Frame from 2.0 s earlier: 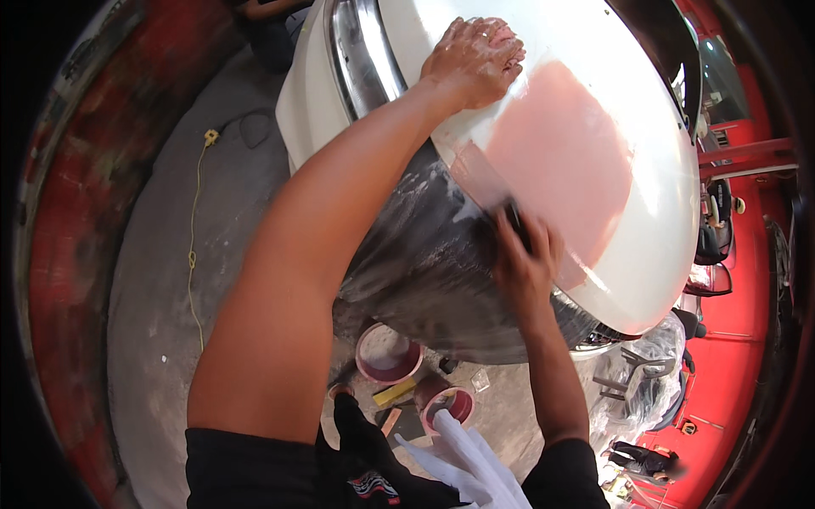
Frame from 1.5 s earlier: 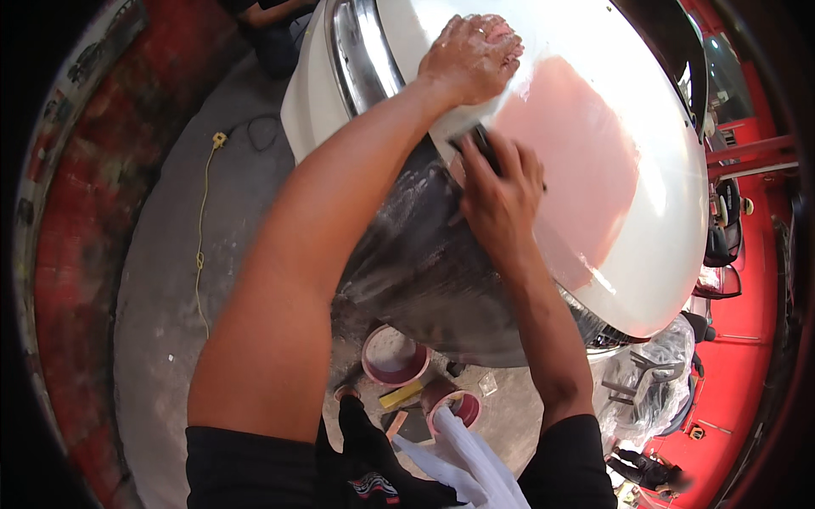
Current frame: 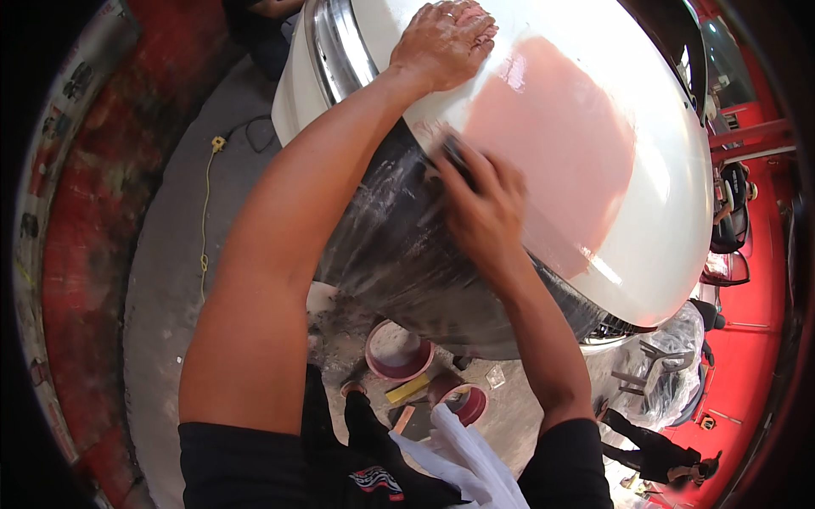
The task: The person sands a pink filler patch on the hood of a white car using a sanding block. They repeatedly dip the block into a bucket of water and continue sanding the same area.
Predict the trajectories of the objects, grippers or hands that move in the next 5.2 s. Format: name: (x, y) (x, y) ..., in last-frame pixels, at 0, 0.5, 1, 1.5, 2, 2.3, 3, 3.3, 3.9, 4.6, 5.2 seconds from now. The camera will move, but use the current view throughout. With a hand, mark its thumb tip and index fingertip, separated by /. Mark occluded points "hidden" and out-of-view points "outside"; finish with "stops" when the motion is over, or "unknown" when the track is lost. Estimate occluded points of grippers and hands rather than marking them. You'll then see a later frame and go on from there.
black sanding block: (460, 163) (561, 263) (550, 252) (469, 157) (468, 174) (513, 206) (564, 255) (560, 252) (469, 138) (540, 234) (440, 140)
small pink rag: (474, 23) (459, 21) (468, 22) (469, 18) (456, 15) (470, 21) (464, 19) (462, 14) (475, 18) (474, 22) (456, 13)
left hand: (482, 41)/(480, 20) (470, 37)/(474, 16) (481, 37)/(486, 14) (478, 36)/(481, 14) (468, 34)/(472, 13) (476, 37)/(482, 16) (486, 37)/(485, 16) (483, 37)/(480, 16) (489, 38)/(488, 17) (493, 30)/(487, 13) (468, 30)/(472, 10)
right hand: (470, 209)/(452, 163) (531, 260)/(534, 239) (529, 261)/(531, 252) (477, 209)/(471, 183) (483, 222)/(478, 200) (511, 245)/(510, 228) (548, 261)/(549, 242) (543, 251)/(536, 227) (484, 189)/(471, 149) (531, 252)/(529, 226) (445, 184)/(439, 159)

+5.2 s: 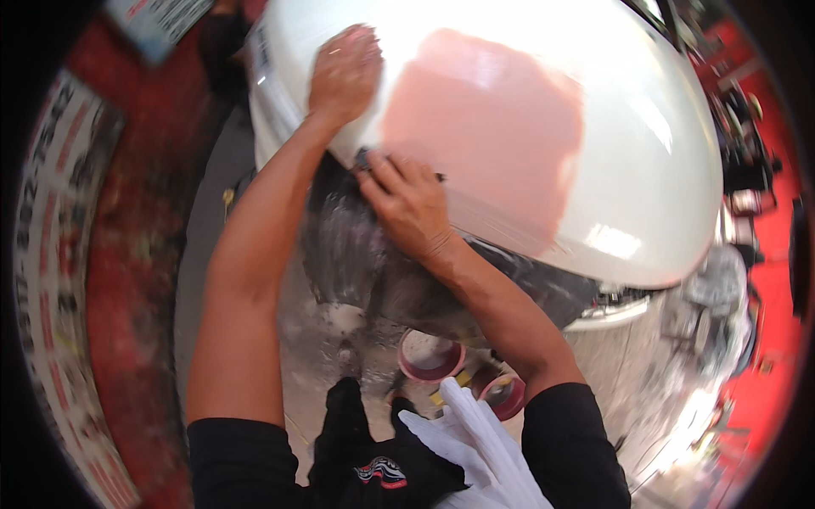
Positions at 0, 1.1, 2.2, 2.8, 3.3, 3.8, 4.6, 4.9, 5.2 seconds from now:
black sanding block: (377, 163) (502, 236) (537, 261) (419, 207) (503, 227) (552, 250) (454, 217) (526, 250) (533, 258)
small pink rag: (360, 42) (488, 162) (506, 148) (501, 146) (500, 137) (502, 147) stops
left hand: (377, 53)/(374, 33) (493, 185)/(484, 164) (484, 161)/(513, 151) (484, 154)/(510, 146) stops
right hand: (393, 199)/(380, 179) (501, 230)/(519, 244) (524, 250)/(541, 267) (435, 205)/(461, 213) (491, 218)/(513, 230) (521, 231)/(540, 240) (463, 212)/(474, 224) (506, 236)/(517, 251) (506, 241)/(521, 260)

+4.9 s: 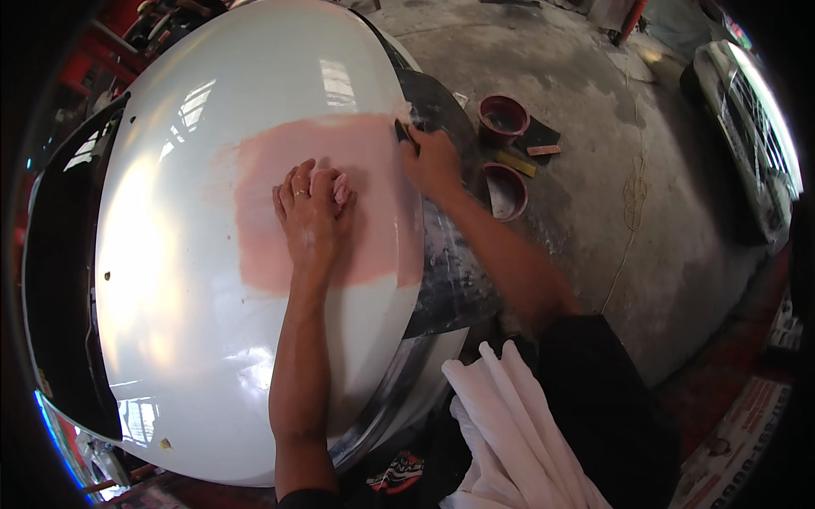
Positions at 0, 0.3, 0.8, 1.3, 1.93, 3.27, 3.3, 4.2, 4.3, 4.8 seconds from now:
black sanding block: (406, 134) (409, 127) (414, 247) (408, 173) (424, 235) (416, 134) (419, 130) (421, 237) (410, 199) (410, 106)
small pink rag: (334, 187) (336, 184) (332, 186) (340, 178) (338, 180) (347, 168) (351, 167) (334, 182) (332, 181) (351, 168)
left hand: (345, 195)/(331, 176) (346, 195)/(334, 177) (343, 198)/(328, 178) (351, 186)/(339, 171) (345, 188)/(337, 178) (353, 181)/(340, 173) (355, 180)/(342, 172) (344, 187)/(334, 178) (343, 185)/(333, 178) (354, 178)/(345, 171)
right hand: (403, 153)/(408, 142) (406, 152)/(412, 137) (400, 240)/(403, 213) (403, 184)/(411, 162) (416, 230)/(415, 204) (411, 168)/(415, 149) (416, 168)/(421, 149) (410, 219)/(412, 195) (407, 195)/(408, 170) (410, 135)/(413, 120)

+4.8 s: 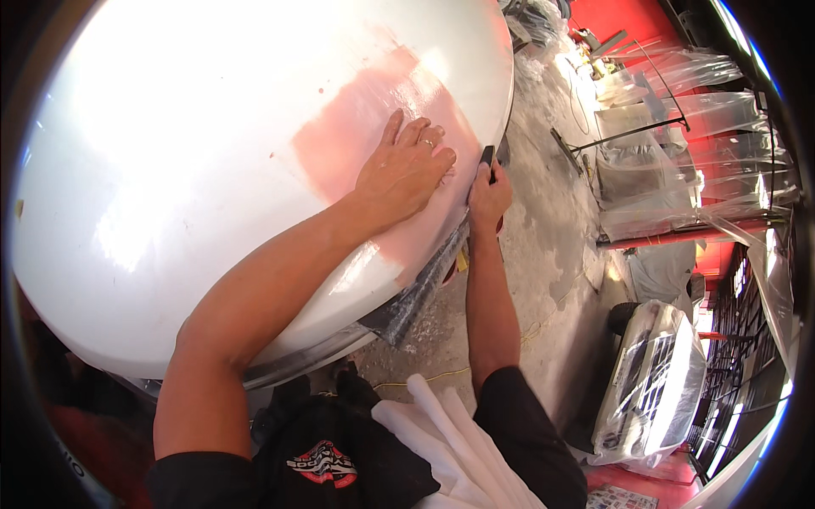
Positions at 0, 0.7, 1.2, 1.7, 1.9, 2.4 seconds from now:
black sanding block: (488, 163) (467, 181) (471, 239) (455, 362) (471, 364) (461, 370)
small pink rag: (442, 163) (429, 164) (367, 210) (438, 144) (460, 129) (451, 325)
left hand: (435, 171)/(435, 159) (433, 177)/(435, 157) (366, 228)/(374, 210) (446, 154)/(436, 150) (463, 146)/(455, 137) (466, 321)/(455, 322)
right hand: (468, 178)/(477, 171) (461, 193)/(470, 181) (462, 252)/(475, 237) (456, 364)/(458, 358) (470, 367)/(472, 362) (465, 364)/(459, 355)

